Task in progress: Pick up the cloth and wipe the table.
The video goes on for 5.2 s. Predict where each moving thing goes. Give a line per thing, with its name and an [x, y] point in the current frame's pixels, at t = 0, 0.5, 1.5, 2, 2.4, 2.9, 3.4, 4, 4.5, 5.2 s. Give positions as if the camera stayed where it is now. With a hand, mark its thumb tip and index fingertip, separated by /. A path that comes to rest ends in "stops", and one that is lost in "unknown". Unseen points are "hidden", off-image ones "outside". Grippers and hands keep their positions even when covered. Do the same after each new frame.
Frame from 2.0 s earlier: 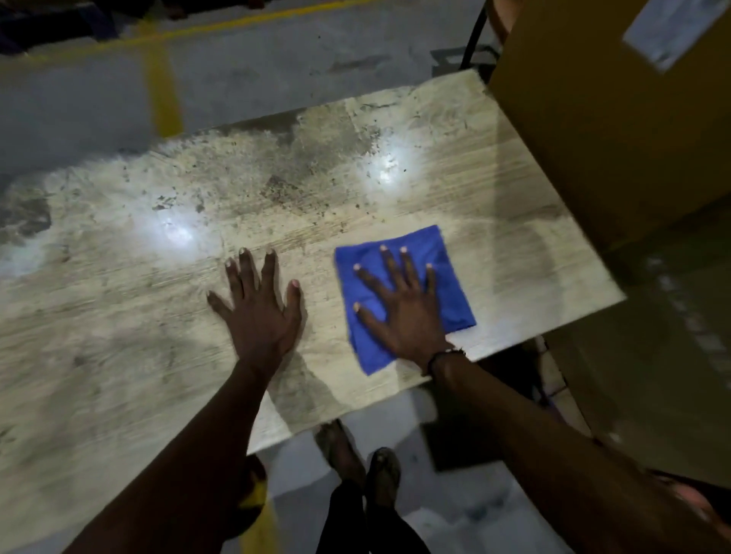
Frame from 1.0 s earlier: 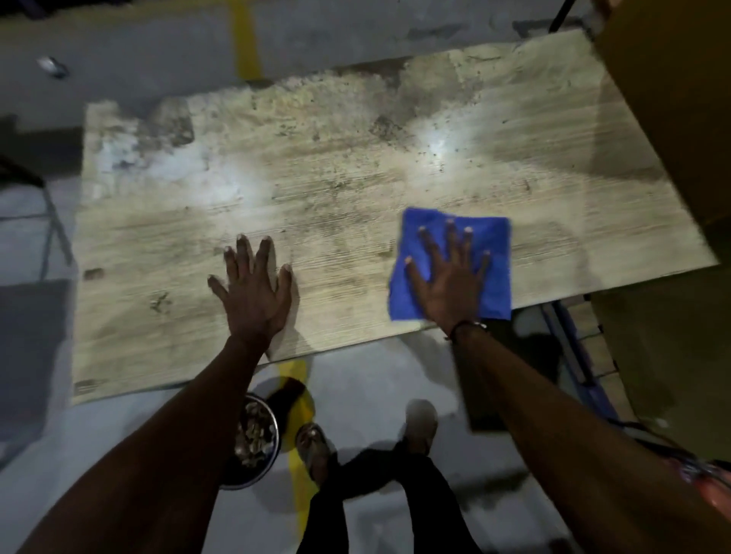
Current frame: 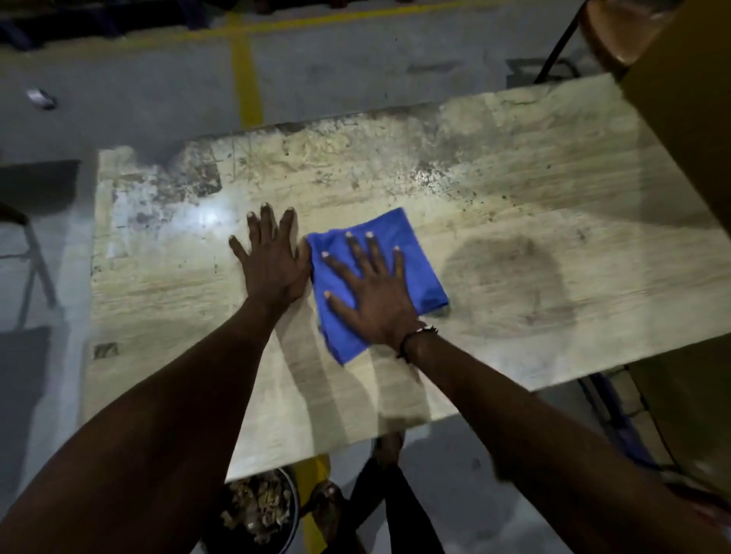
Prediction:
blue cloth: [375, 281] [457, 185] [359, 151] [250, 171] [257, 185] [256, 177] [233, 164] [255, 278] [291, 349] [197, 425]
left hand: [303, 240]/[286, 212] [299, 178]/[278, 157] [261, 163]/[240, 143] [156, 185]/[138, 162] [134, 198]/[122, 175] [135, 199]/[121, 175] [133, 197]/[119, 173] [171, 228]/[161, 202] [175, 318]/[175, 282] [97, 396]/[99, 364]
right hand: [331, 294]/[334, 254] [418, 170]/[440, 151] [321, 159]/[326, 132] [206, 175]/[217, 143] [213, 180]/[235, 153] [212, 166]/[237, 141] [187, 162]/[205, 135] [215, 290]/[219, 251] [246, 343]/[268, 304] [147, 419]/[176, 371]

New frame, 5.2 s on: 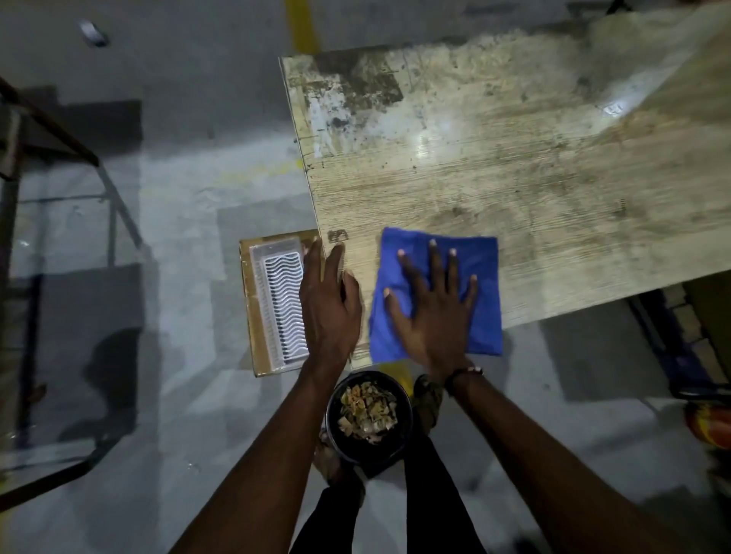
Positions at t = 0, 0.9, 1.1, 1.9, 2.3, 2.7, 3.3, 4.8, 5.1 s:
blue cloth: [436, 295] [421, 138] [407, 97] [337, 119] [370, 228] [421, 337] [482, 304] [674, 256] [656, 264]
left hand: [345, 272]/[337, 246] [325, 124]/[311, 107] [325, 121]/[312, 103] [267, 131]/[267, 130] [300, 157]/[303, 151] [374, 227]/[379, 209] [429, 251]/[436, 223] [631, 218]/[644, 204] [669, 214]/[672, 201]
right hand: [389, 291]/[409, 252] [381, 138]/[390, 108] [366, 98]/[374, 72] [302, 134]/[291, 105] [324, 235]/[325, 202] [381, 314]/[413, 285] [474, 286]/[509, 285] [674, 235]/[694, 239] [657, 244]/[683, 242]

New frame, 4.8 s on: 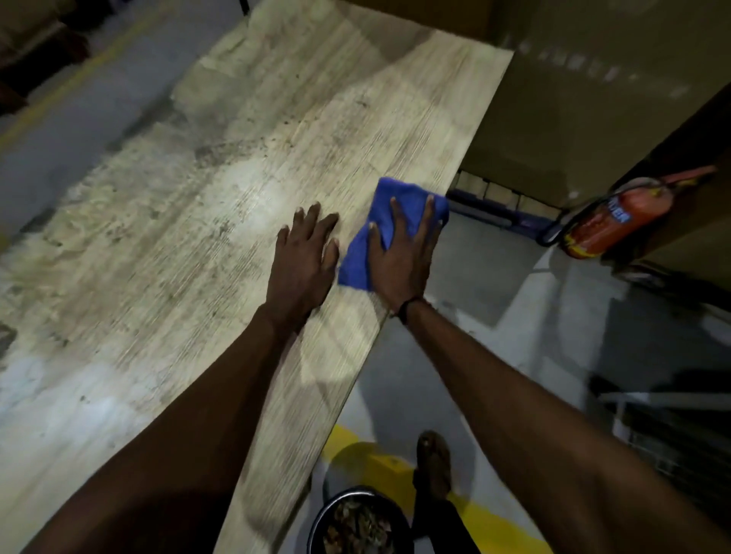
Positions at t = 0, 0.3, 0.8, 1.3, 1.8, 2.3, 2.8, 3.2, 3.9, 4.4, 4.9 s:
blue cloth: [394, 234] [385, 257] [429, 169] [396, 228] [412, 197] [436, 149] [452, 119] [469, 88] [476, 80] [471, 57] [453, 46]
left hand: [331, 240]/[332, 215] [355, 209]/[353, 189] [356, 202]/[356, 180] [355, 202]/[355, 182] [357, 203]/[356, 180] [386, 150]/[377, 140] [421, 87]/[416, 72] [427, 76]/[423, 62] [429, 54]/[415, 37] [421, 50]/[408, 37] [397, 43]/[369, 38]
right hand: [372, 224]/[395, 205] [366, 245]/[386, 220] [415, 154]/[425, 147] [376, 217]/[400, 192] [390, 185]/[414, 163] [418, 133]/[439, 121] [438, 107]/[463, 86] [454, 76]/[479, 62] [458, 72]/[476, 55] [441, 52]/[440, 29] [428, 50]/[417, 25]

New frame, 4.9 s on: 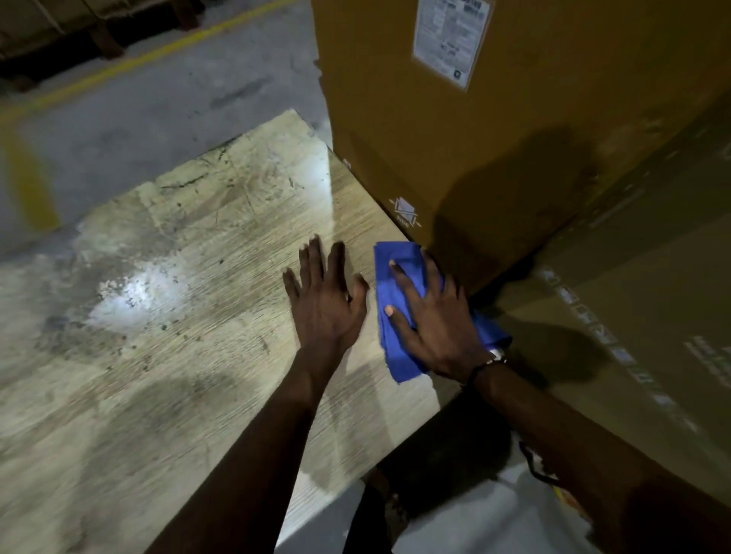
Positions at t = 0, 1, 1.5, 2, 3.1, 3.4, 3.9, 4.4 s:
blue cloth: [425, 312] [324, 183] [305, 165] [296, 157] [128, 224] [186, 192] [41, 267] [70, 252]
left hand: [357, 274]/[335, 243] [273, 215]/[243, 191] [272, 212]/[241, 189] [274, 214]/[241, 189] [71, 297]/[38, 280] [52, 299]/[19, 281] outside outside
right hand: [390, 304]/[397, 260] [290, 183]/[294, 151] [274, 164]/[283, 136] [267, 154]/[276, 129] [66, 244]/[75, 216] [135, 206]/[146, 183] outside [6, 270]/[38, 244]

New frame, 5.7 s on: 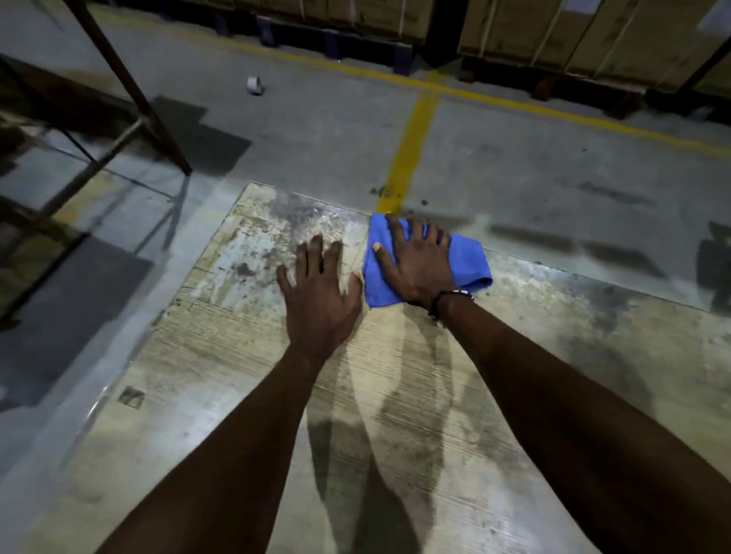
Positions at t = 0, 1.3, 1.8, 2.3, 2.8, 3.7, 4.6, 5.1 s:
blue cloth: [425, 259] [275, 213] [239, 265] [161, 402] [133, 545] [454, 504] [434, 463] outside
left hand: [352, 276]/[334, 245] [217, 283]/[212, 246] [124, 309]/[140, 298] [65, 348]/[87, 341] [57, 432]/[78, 399] [200, 456]/[197, 398] [292, 442]/[296, 397] [392, 457]/[386, 408]
right hand: [380, 244]/[396, 217] [220, 210]/[239, 200] [179, 281]/[202, 267] [80, 437]/[110, 403] outside/[52, 553] [387, 483]/[412, 426] [372, 441]/[406, 395] [722, 549]/outside

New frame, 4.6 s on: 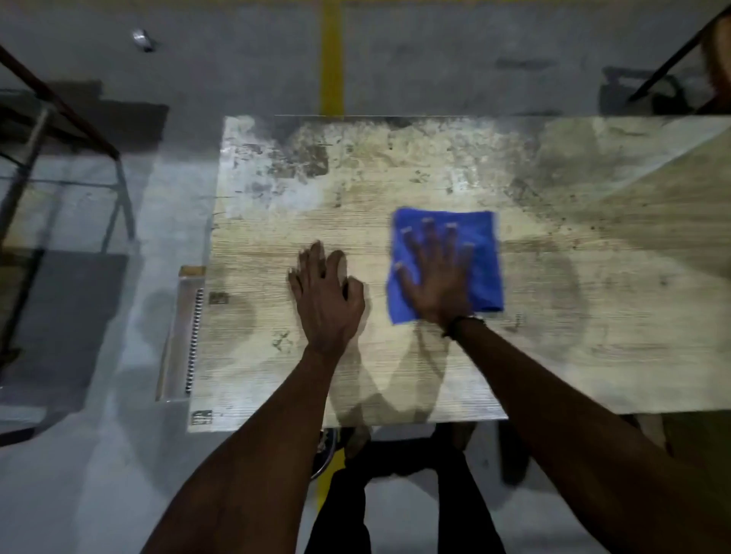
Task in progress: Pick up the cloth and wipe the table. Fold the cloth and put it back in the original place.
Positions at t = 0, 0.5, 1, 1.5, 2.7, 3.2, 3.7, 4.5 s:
blue cloth: [445, 263] [655, 280] [586, 325] [548, 339] [545, 334] [617, 229] outside outside
left hand: [350, 281]/[339, 257] [418, 270]/[403, 244] [439, 315]/[418, 287] [469, 310]/[454, 299] [502, 279]/[503, 279] [566, 215]/[559, 216] [659, 7]/outside unknown
right hand: [401, 265]/[414, 231] [620, 250]/[645, 245] [539, 335]/[542, 294] [511, 344]/[502, 308] [602, 298]/[600, 294] [700, 219]/[710, 213] outside unknown

